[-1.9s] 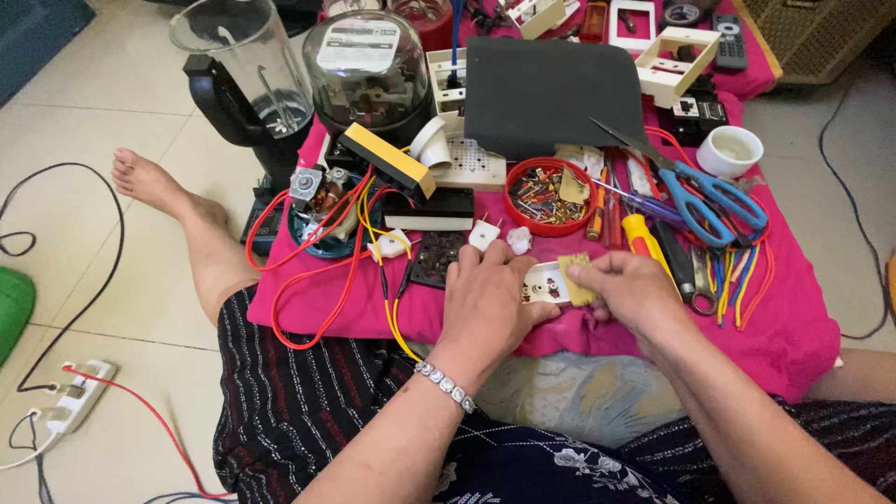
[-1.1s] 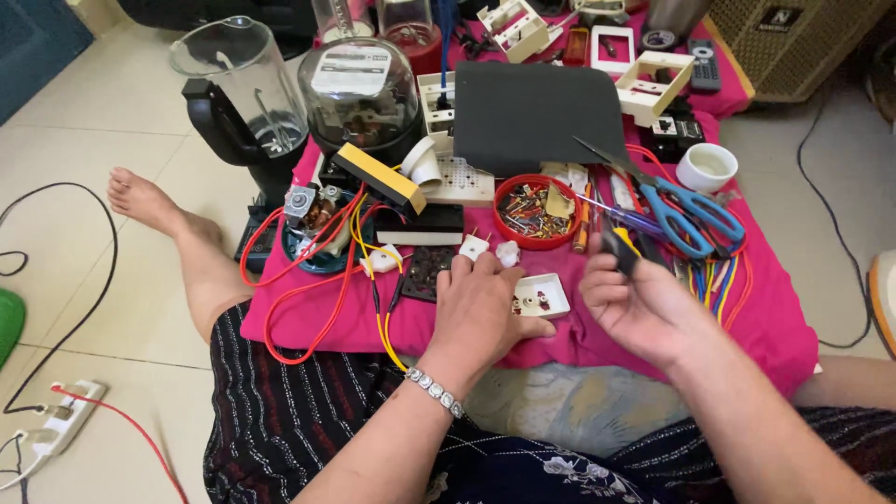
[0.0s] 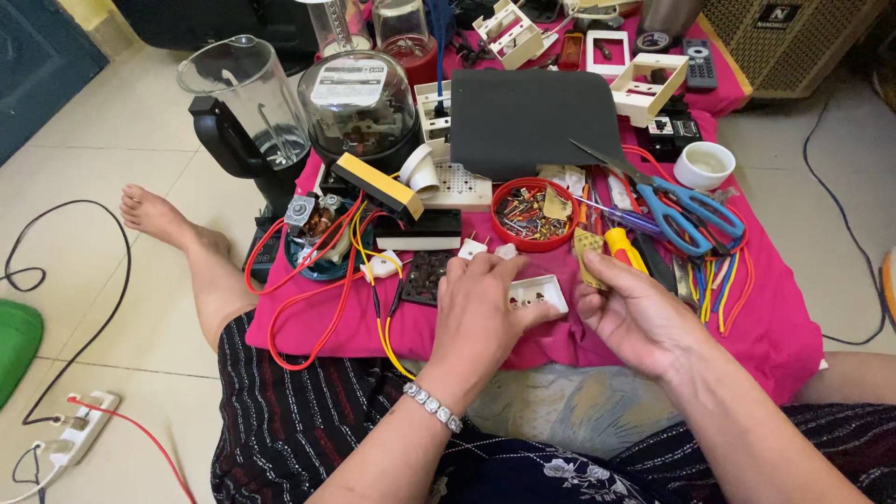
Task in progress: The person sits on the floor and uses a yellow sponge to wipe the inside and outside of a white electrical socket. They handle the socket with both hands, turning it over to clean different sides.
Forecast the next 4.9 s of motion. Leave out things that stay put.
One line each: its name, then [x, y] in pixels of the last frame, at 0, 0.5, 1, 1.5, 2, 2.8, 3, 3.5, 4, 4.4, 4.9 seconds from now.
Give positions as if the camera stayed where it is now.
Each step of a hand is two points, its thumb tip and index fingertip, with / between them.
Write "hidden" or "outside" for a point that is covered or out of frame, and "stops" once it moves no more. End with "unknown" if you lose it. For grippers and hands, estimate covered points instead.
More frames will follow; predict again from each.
yellow sponge with dark backing: [589, 259] [590, 269] [588, 281] [592, 311] [575, 329] [568, 319] [571, 327] [568, 316] [583, 308] [567, 314] [563, 308]
left hand: [559, 312]/[529, 264] [517, 319]/[535, 275] [563, 332]/[512, 254] [539, 328]/[511, 261] stops
right hand: [590, 252]/[590, 259] [584, 271]/[588, 264] [575, 269]/[578, 261] [576, 290]/[573, 289] [561, 313]/[565, 310] [554, 303]/[558, 298] [556, 308]/[558, 304] [551, 300]/[554, 297] [562, 284]/[565, 284] [550, 306]/[554, 300] [545, 302]/[552, 294]

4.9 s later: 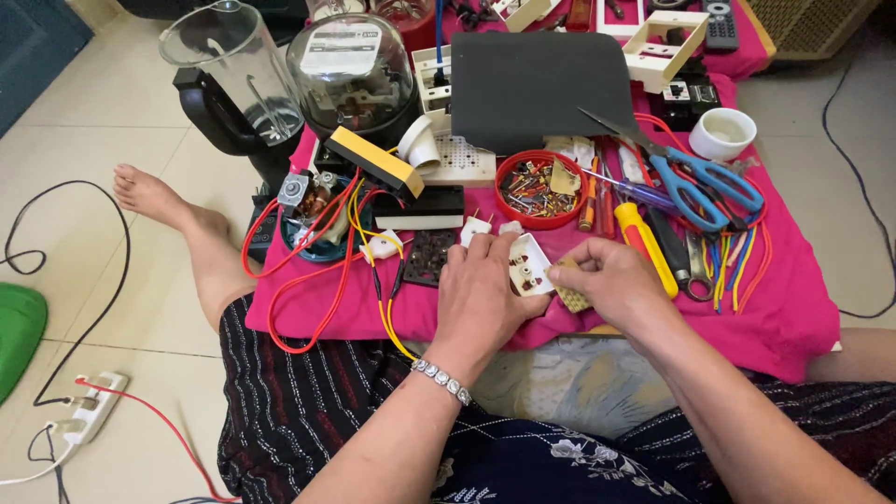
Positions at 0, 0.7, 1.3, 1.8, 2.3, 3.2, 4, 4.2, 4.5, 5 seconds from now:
white electrical socket: [526, 266] [527, 265] [530, 269] [523, 261] [523, 261] [520, 275] [513, 273] [508, 271] [514, 271] [518, 274]
yellow sponge with dark backing: [571, 286] [574, 287] [579, 286] [620, 248] [604, 259] [559, 266] [556, 272] [566, 297] [568, 271] [563, 262]
left hand: [546, 304]/[515, 237] [543, 299]/[511, 234] [549, 305]/[516, 238] [567, 312]/[576, 296] [609, 367]/[616, 360] [537, 318]/[504, 242] [529, 318]/[498, 243] [524, 314]/[494, 240] [530, 318]/[498, 243] [533, 318]/[502, 244]
right hand: [553, 279]/[560, 271] [556, 271]/[562, 268] [561, 270]/[569, 265] [609, 227]/[612, 223] [593, 240]/[588, 244] [544, 260]/[553, 252] [537, 267]/[544, 256] [544, 295]/[550, 285] [549, 265]/[557, 256] [554, 252]/[557, 242]

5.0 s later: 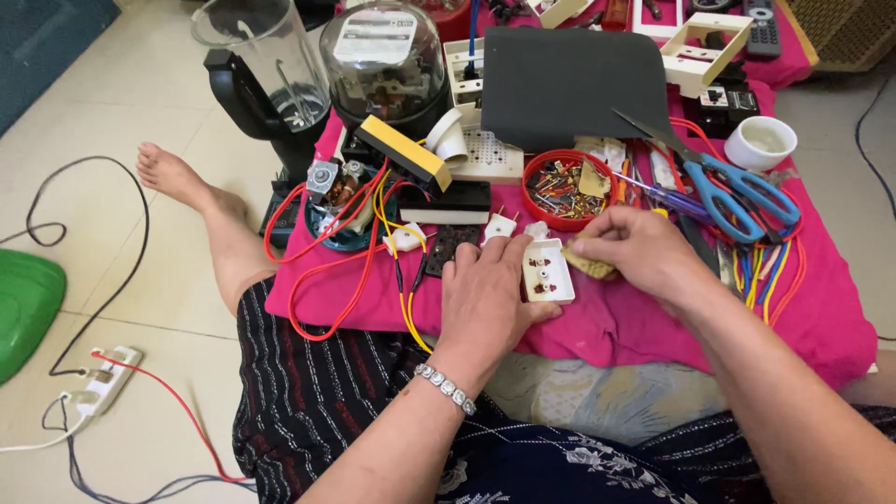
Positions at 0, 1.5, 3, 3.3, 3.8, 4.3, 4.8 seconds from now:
white electrical socket: [546, 272] [562, 267] [564, 273] stops
yellow sponge with dark backing: [588, 260] [641, 308] [604, 288] [600, 270] [600, 287] [591, 270] [589, 266]
left hand: [557, 317]/[528, 240] [530, 287]/[579, 256] [569, 300]/[553, 256] stops
right hand: [580, 250]/[583, 240] [634, 296]/[636, 293] [598, 283]/[604, 285] [595, 262]/[600, 266] [596, 280]/[602, 282] [590, 263]/[596, 262] [592, 255]/[599, 256]

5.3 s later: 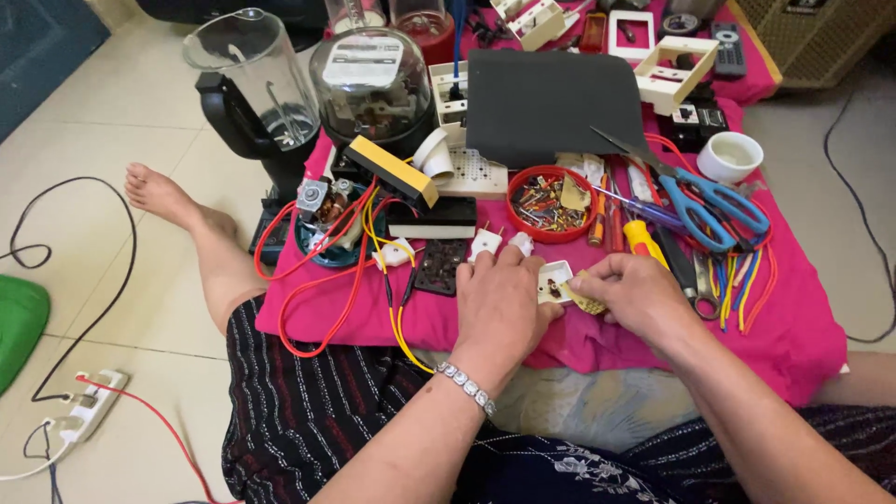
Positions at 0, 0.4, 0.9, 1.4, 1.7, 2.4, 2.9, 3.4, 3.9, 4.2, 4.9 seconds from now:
yellow sponge with dark backing: [584, 297] [583, 294] [582, 279] [584, 263] [563, 269] [572, 274] hidden hidden hidden hidden [623, 271]
right hand: [581, 287]/[586, 285] [581, 283]/[586, 283] [574, 270]/[580, 274] [577, 254]/[588, 248] [556, 265]/[563, 255] [568, 269]/[581, 266] [562, 266]/[575, 269] [573, 282]/[589, 284] [566, 273]/[579, 271] [592, 282]/[604, 282] [625, 266]/[631, 261]

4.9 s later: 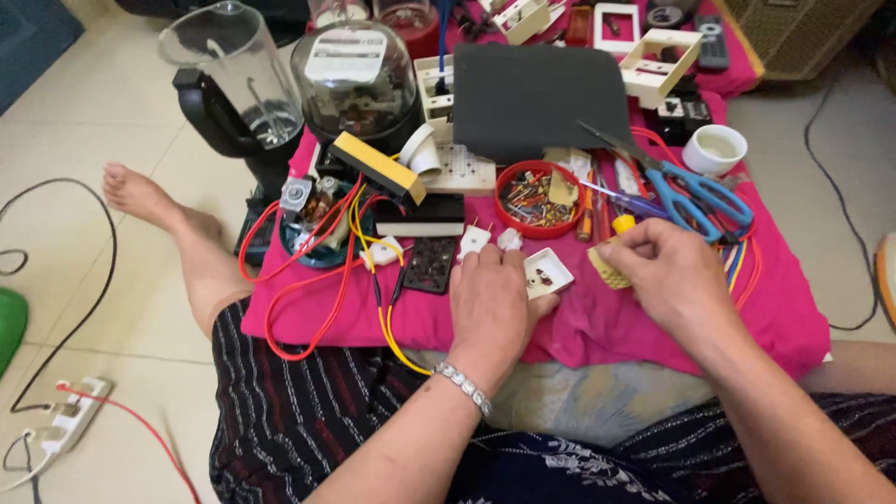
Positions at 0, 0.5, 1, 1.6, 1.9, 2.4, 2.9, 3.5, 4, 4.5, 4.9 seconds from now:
yellow sponge with dark backing: [609, 265] [567, 288] [570, 294] [566, 270] [571, 294] [560, 288] hidden hidden [614, 277] [586, 291] [585, 304]
left hand: [553, 303]/[520, 273] [557, 327]/[526, 256] [554, 328]/[527, 256] [556, 329]/[527, 256] [554, 325]/[525, 253] [560, 322]/[529, 262] [554, 319]/[525, 259] [562, 322]/[531, 261] stops
right hand: [611, 260]/[617, 255] [561, 277]/[569, 281] [567, 284]/[574, 292] [561, 256]/[567, 266] [561, 284]/[572, 292] [557, 272]/[566, 280] [550, 262]/[571, 267] [563, 282]/[582, 294] [611, 259]/[628, 268] [584, 284]/[588, 274] [566, 283]/[577, 281]

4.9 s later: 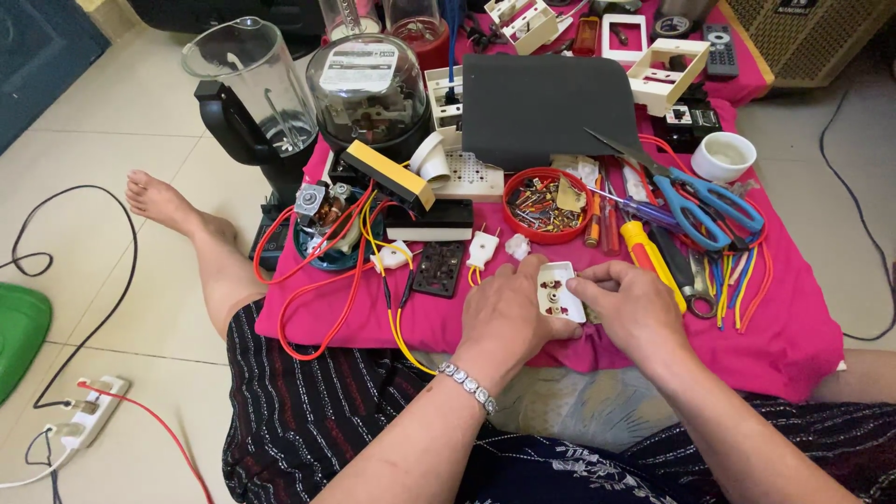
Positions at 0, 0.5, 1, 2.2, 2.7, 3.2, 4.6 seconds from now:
yellow sponge with dark backing: [592, 308] [574, 277] [583, 288] [594, 282] [588, 280] [585, 289] [576, 278]
right hand: [572, 287]/[583, 285] [576, 283]/[576, 281] [573, 272]/[576, 269] [573, 268]/[595, 267] [573, 261]/[581, 266] [575, 263]/[579, 269] [565, 261]/[569, 260]

